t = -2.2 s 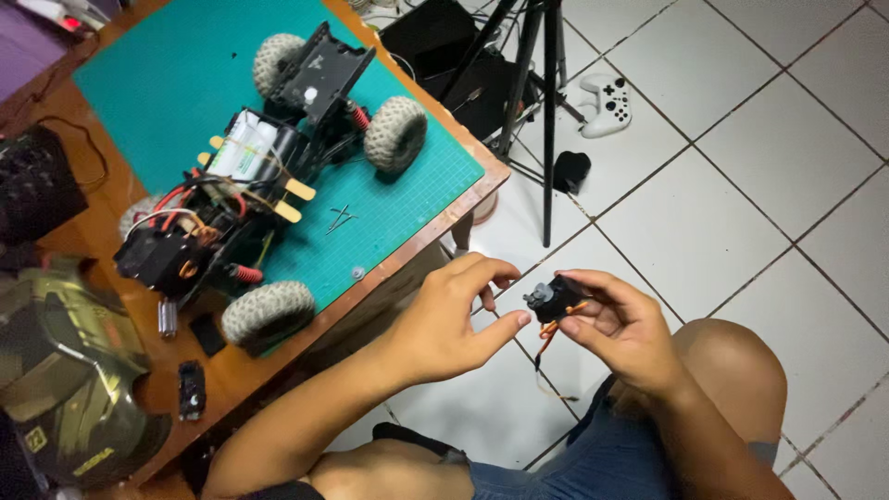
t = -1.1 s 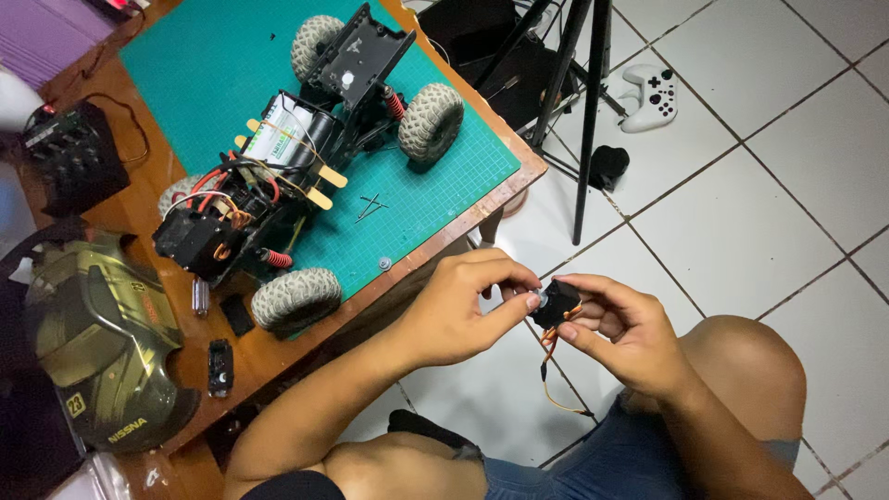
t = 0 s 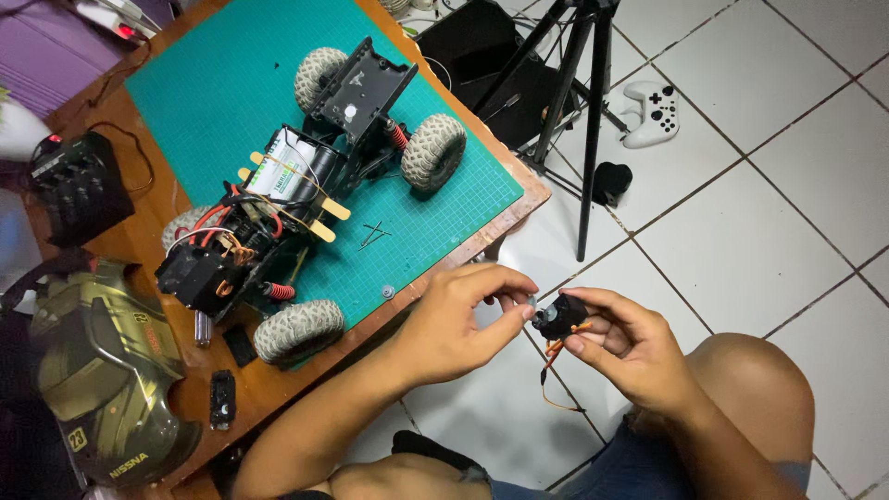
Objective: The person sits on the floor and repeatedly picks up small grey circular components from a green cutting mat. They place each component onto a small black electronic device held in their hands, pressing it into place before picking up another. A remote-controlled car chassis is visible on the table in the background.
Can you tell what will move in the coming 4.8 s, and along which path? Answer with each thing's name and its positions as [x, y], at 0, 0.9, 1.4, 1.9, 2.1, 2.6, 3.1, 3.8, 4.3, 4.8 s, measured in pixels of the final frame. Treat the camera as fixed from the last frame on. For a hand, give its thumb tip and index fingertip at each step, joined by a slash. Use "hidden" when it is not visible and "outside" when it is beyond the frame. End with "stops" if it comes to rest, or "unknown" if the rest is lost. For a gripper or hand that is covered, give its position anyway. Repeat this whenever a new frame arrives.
black servo motor with orange wires: [560, 317] [558, 316] [551, 318] [540, 329] [542, 331] [542, 335] [541, 336] [539, 330] [543, 325] [542, 332]
small light grey gear: [388, 290] hidden hidden [521, 321] [531, 321] [539, 324] [540, 324] [530, 314] [530, 323] [523, 335]
small dark grey gear: [532, 303] [432, 251] stops
left hand: [528, 314]/[533, 292] [361, 292]/[369, 278] [367, 298]/[366, 310] [513, 339]/[515, 315] [526, 335]/[528, 312] [532, 339]/[535, 318] [532, 330]/[530, 321] [516, 318]/[517, 309] [516, 324]/[520, 322] [512, 338]/[514, 332]
right hand: [574, 342]/[565, 296] [572, 341]/[563, 291] [566, 346]/[555, 295] [554, 356]/[539, 306] [554, 359]/[540, 310] [552, 363]/[540, 313] [551, 363]/[539, 313] [555, 357]/[542, 308] stops

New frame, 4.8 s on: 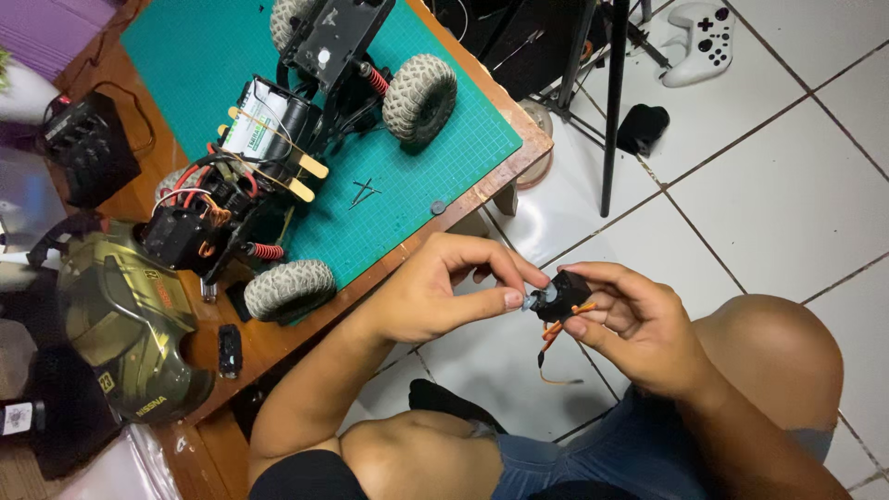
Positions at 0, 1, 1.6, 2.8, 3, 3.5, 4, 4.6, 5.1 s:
black servo motor with orange wires: [560, 296] [576, 295] [579, 293] [581, 301] [582, 303] [578, 303] [577, 300] [568, 302] [566, 308]
small light grey gear: [528, 300] [560, 319] [566, 316] [569, 330] [570, 333] [552, 307] [430, 215] [416, 206] [416, 206]
left hand: [517, 303]/[520, 297] [543, 322]/[544, 317] [547, 319]/[549, 312] [551, 335]/[551, 326] [549, 344]/[549, 335] [531, 313]/[535, 306] [421, 223]/[411, 215] [473, 262]/[465, 244] [545, 313]/[536, 304]
right hand: [573, 323]/[566, 271] [578, 304]/[566, 275] [580, 301]/[572, 273] [583, 309]/[567, 281] [584, 310]/[569, 283] [587, 304]/[565, 279] [593, 306]/[562, 270] [579, 318]/[565, 272] [565, 331]/[559, 279]

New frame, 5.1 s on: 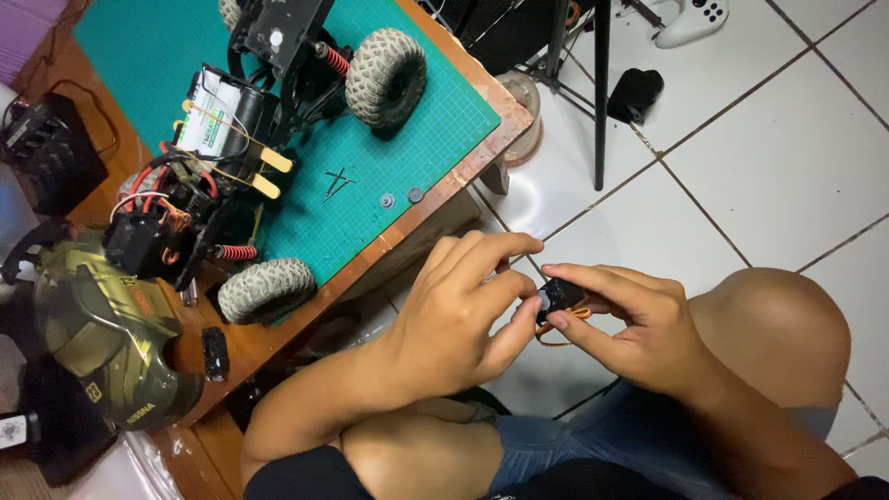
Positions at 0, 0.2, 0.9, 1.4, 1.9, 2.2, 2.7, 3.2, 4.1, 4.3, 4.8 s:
left hand: [535, 309]/[525, 300] [534, 308]/[525, 295] [528, 306]/[522, 293] [536, 305]/[530, 289] [536, 305]/[526, 293] [538, 304]/[528, 291] [534, 296]/[527, 291] stops
right hand: [560, 321]/[551, 267] [560, 321]/[557, 267] [557, 320]/[552, 262] [559, 319]/[554, 263] [556, 318]/[551, 262] [556, 320]/[551, 260] [557, 319]/[549, 265] [562, 314]/[553, 258] [578, 303]/[559, 250] [579, 299]/[564, 247] [582, 300]/[566, 248]

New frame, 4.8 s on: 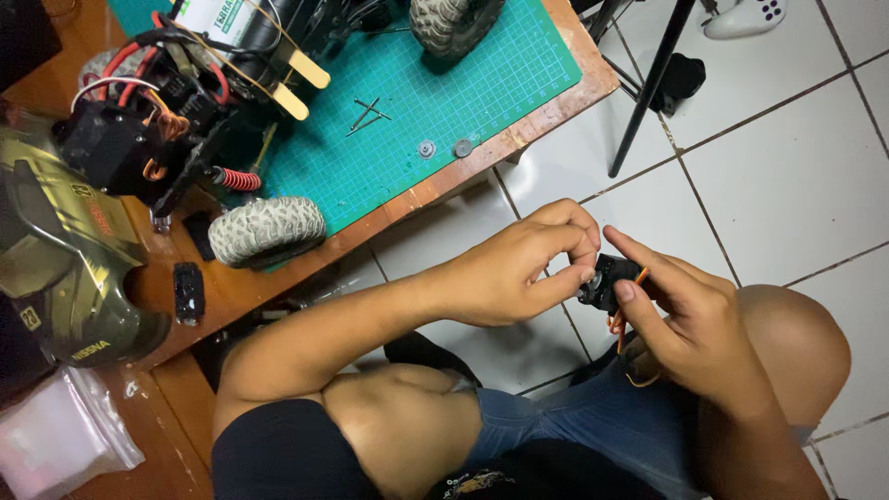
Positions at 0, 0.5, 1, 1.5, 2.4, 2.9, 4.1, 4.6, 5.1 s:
left hand: [590, 278]/[584, 272] [584, 284]/[578, 276] [588, 282]/[581, 273] [594, 287]/[592, 274] [602, 299]/[602, 274] [599, 299]/[605, 280] [596, 298]/[592, 281] [591, 291]/[586, 276] [595, 288]/[597, 271]
right hand: [619, 288]/[612, 231] [615, 290]/[612, 232] [613, 292]/[610, 234] [620, 294]/[616, 237] [619, 302]/[607, 242] [618, 305]/[608, 244] [611, 305]/[602, 241] [606, 296]/[593, 246] [619, 293]/[589, 254]

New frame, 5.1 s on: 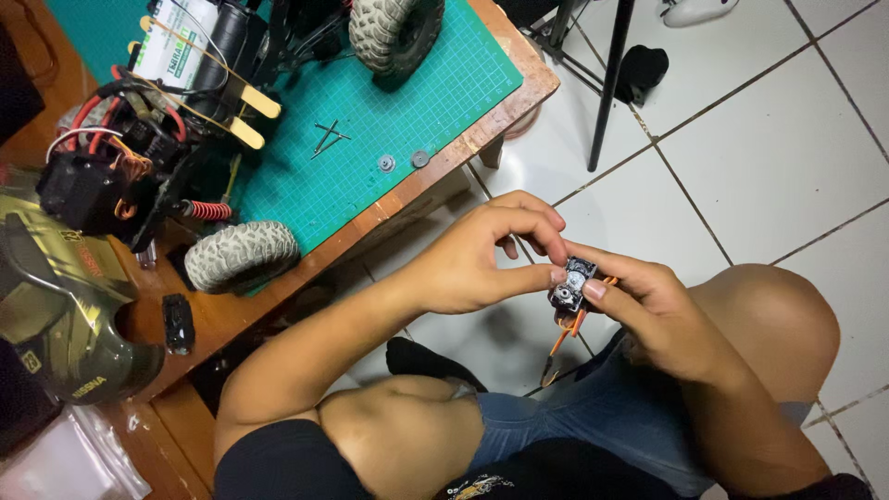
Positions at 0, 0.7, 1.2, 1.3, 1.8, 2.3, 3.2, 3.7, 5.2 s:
black servo motor with orange wires: [572, 285] [569, 286] [571, 271] [569, 268] [575, 273] [577, 276] [576, 273] [581, 270] [581, 268]
left hand: [557, 283]/[559, 266] [551, 284]/[564, 269] [544, 278]/[565, 253] [548, 303]/[565, 255] [551, 314]/[569, 259] [550, 322]/[571, 265] [556, 320]/[565, 260] [560, 285]/[557, 256] [559, 265]/[556, 253]
right hand: [590, 286]/[560, 250] [584, 287]/[553, 249] [580, 288]/[563, 226] [579, 288]/[564, 224] [577, 293]/[567, 229] [577, 295]/[569, 230] [576, 291]/[576, 223] [572, 292]/[577, 222] [572, 289]/[581, 218]

